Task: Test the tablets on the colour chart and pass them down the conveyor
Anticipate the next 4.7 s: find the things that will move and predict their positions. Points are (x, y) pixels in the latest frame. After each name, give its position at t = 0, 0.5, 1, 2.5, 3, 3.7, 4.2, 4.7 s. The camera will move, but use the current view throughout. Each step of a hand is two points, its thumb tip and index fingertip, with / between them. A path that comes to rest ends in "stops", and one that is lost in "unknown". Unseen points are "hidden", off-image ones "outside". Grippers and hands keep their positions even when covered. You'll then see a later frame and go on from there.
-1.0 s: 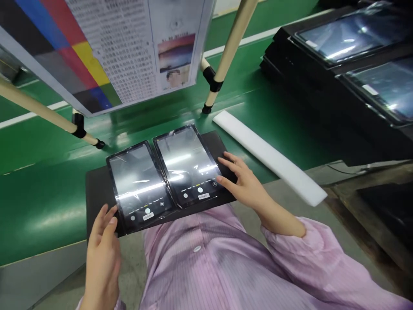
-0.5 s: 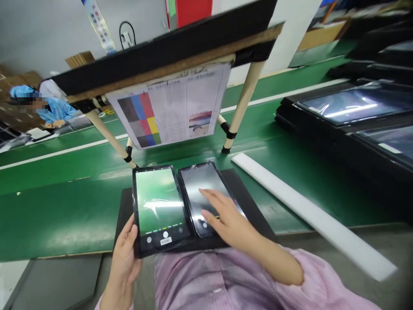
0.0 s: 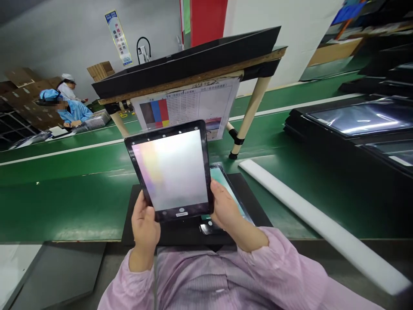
black tablet with protective film: (171, 172) (178, 172) (177, 173) (144, 218) stops
black tablet with protective film: (221, 195) (221, 195) (221, 195) (221, 195) (216, 198) (191, 174) (187, 169) (186, 171)
left hand: (154, 205)/(143, 188) (185, 208)/(142, 187) (187, 211)/(144, 186) unknown
right hand: (210, 179)/(194, 178) (212, 180)/(198, 183) (212, 178)/(195, 180) (258, 189)/(247, 185) unknown

